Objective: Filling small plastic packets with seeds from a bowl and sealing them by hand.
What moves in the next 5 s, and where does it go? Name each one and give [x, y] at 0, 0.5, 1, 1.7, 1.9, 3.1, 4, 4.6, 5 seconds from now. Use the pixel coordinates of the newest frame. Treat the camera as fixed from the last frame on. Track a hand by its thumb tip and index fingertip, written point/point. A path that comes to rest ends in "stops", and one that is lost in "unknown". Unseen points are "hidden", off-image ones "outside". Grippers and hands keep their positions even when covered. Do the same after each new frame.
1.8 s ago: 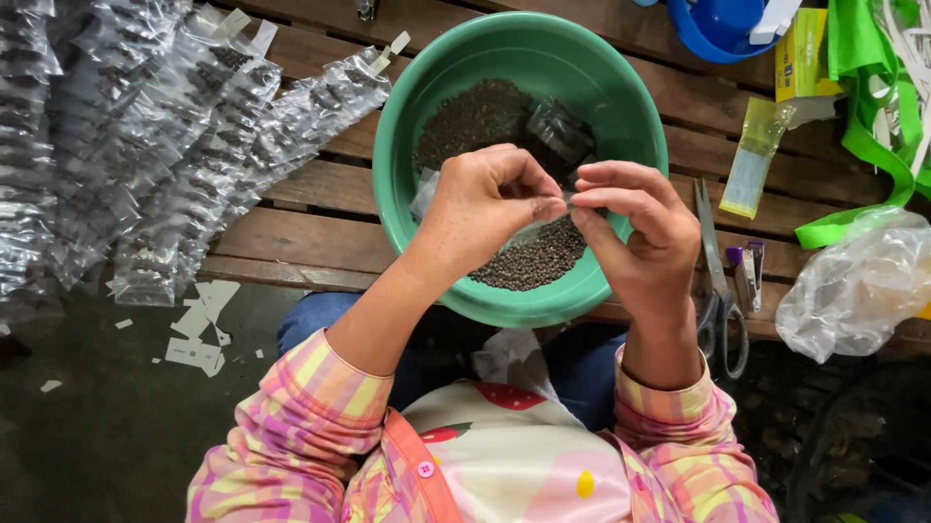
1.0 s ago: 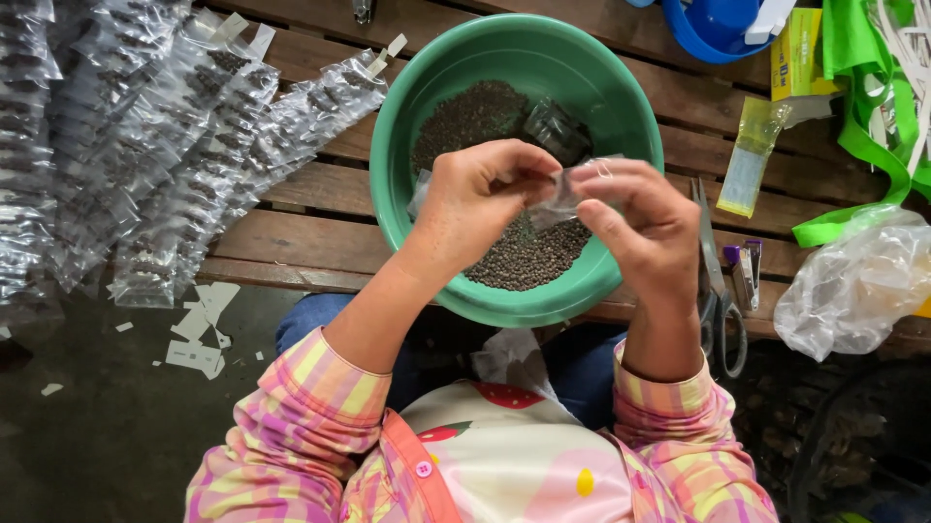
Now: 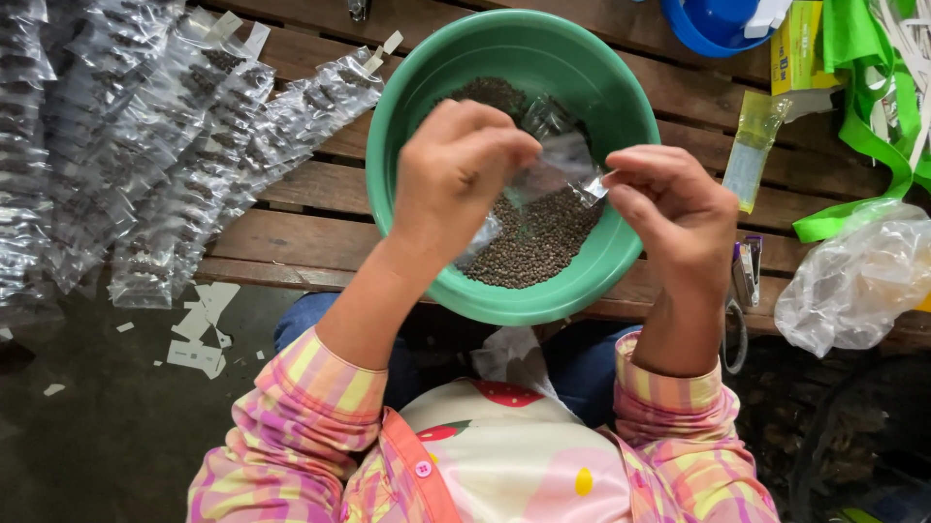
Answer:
small clear plastic packet: [550, 169] [531, 197] [536, 173] [545, 176] [541, 200] [562, 232] [562, 223] [565, 210] [577, 194]
left hand: [516, 138]/[539, 155] [520, 144]/[535, 156] [503, 165]/[506, 170] [512, 177]/[514, 191] [527, 215]/[513, 214] [542, 242]/[531, 233] [539, 229]/[533, 226] [555, 225]/[557, 224] [553, 211]/[557, 212]
right hand: [611, 190]/[615, 162] [514, 271]/[518, 269] [521, 275]/[526, 272] [546, 256]/[544, 251] [579, 222]/[580, 213] [577, 226]/[588, 220] [579, 245]/[593, 215] [580, 202]/[605, 169] [583, 196]/[617, 153]

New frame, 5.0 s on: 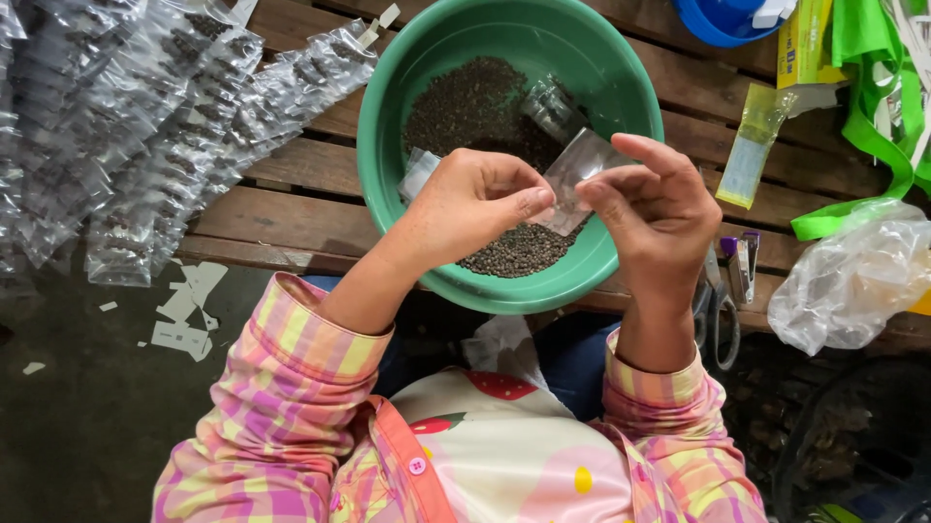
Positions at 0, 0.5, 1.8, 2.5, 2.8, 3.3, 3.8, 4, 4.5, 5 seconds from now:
small clear plastic packet: [576, 180] [574, 181] [568, 182] [571, 184] [547, 191] [549, 180] [557, 188] [560, 192] [542, 196] [538, 161]
left hand: [551, 197]/[555, 198] [553, 218]/[560, 209] [547, 218]/[555, 204] [555, 211]/[563, 187] [535, 175]/[544, 170] [532, 177]/[534, 164] [530, 188]/[531, 178] [534, 194]/[538, 181] [545, 188]/[548, 177] [528, 152]/[525, 147]
right hand: [583, 183]/[620, 138] [580, 184]/[617, 137] [572, 188]/[607, 137] [568, 189]/[602, 138] [558, 192]/[591, 132] [540, 252]/[551, 244] [593, 196]/[607, 185] [573, 201]/[587, 187] [551, 198]/[559, 176] [524, 232]/[528, 214]

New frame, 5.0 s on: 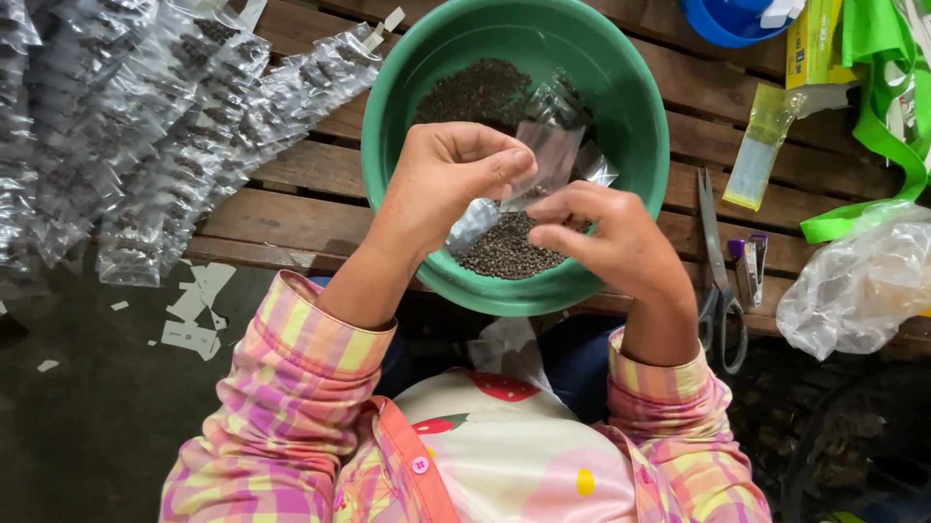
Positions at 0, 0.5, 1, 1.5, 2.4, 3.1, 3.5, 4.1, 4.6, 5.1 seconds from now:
small clear plastic packet: [543, 164] [536, 158] [573, 192] [572, 192] [535, 160] [570, 173] [579, 161] [582, 152] [568, 185] [562, 196]
left hand: [532, 156]/[530, 150] [522, 145]/[521, 141] [548, 191]/[553, 183] [549, 189]/[552, 181] [520, 146]/[522, 142] [544, 170]/[543, 100] [545, 172]/[579, 157] [555, 172]/[574, 158] [555, 179]/[553, 170] [562, 181]/[563, 165]
right hand: [528, 235]/[532, 217] [549, 251]/[557, 256] [624, 187]/[645, 179] [594, 194]/[597, 191] [593, 198]/[598, 189] [577, 173]/[589, 167] [583, 166]/[596, 162] [570, 175]/[588, 165] [598, 161]/[603, 141] [565, 180]/[569, 165]

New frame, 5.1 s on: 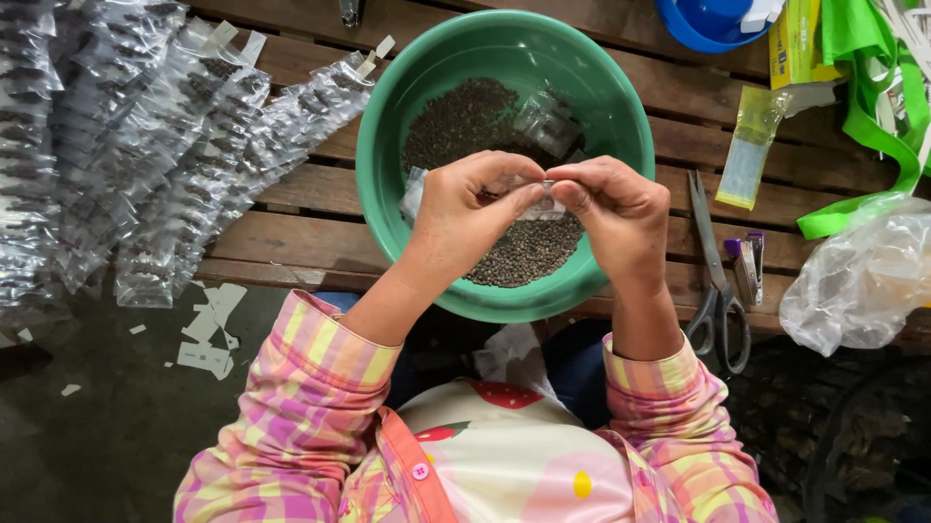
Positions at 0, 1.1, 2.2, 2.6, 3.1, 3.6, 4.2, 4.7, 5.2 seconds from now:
small clear plastic packet: [544, 202] [540, 210] hidden hidden hidden hidden hidden [471, 148] [471, 148]
small clear plastic packet: hidden hidden [462, 225] [463, 222] [510, 168] [523, 164] [521, 222] [532, 209] [533, 218]
left hand: [543, 187]/[543, 172] [543, 198]/[545, 205] [410, 102]/[422, 80] [419, 112]/[431, 87] [507, 158]/[499, 110] [484, 189]/[499, 110] [541, 194]/[528, 184] [541, 205]/[528, 197] [543, 221]/[533, 213]
right hand: [546, 186]/[550, 172] [549, 196]/[547, 193] [468, 218]/[484, 194] [476, 204]/[474, 202] [529, 184]/[533, 172] [545, 182]/[533, 169] [545, 208]/[570, 156] [542, 213]/[580, 161] [533, 216]/[533, 212]

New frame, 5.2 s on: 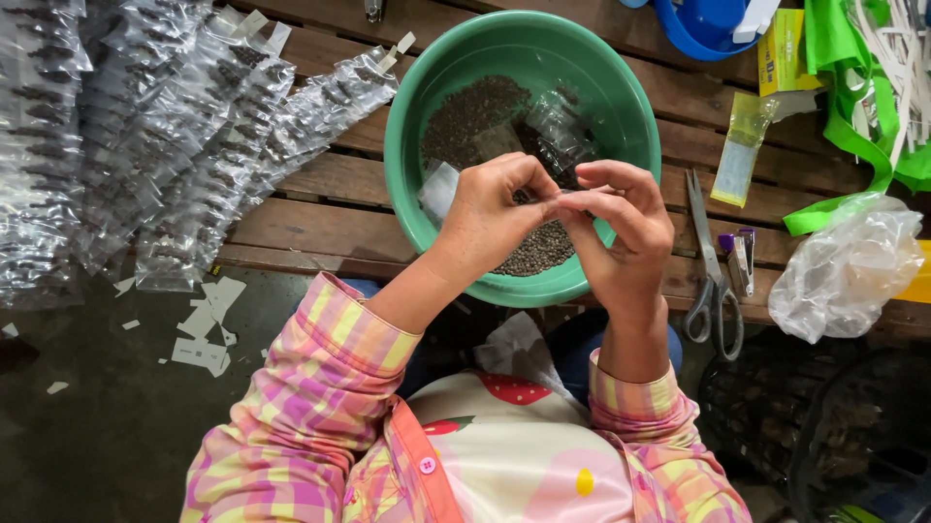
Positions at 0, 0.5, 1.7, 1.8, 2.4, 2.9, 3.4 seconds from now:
small clear plastic packet: [557, 205] [559, 190] [565, 213] [565, 213] [556, 175] [559, 189] [563, 195]
left hand: [563, 210]/[555, 201] [553, 192]/[568, 167] [560, 192]/[568, 197] [564, 189]/[571, 193] [527, 164]/[531, 162] [532, 168]/[533, 180] [540, 175]/[536, 188]
right hand: [558, 203]/[562, 197] [573, 199]/[567, 196] [565, 216]/[571, 205] [561, 220]/[571, 205] [527, 258]/[543, 242] [600, 200]/[597, 187] [590, 193]/[593, 172]

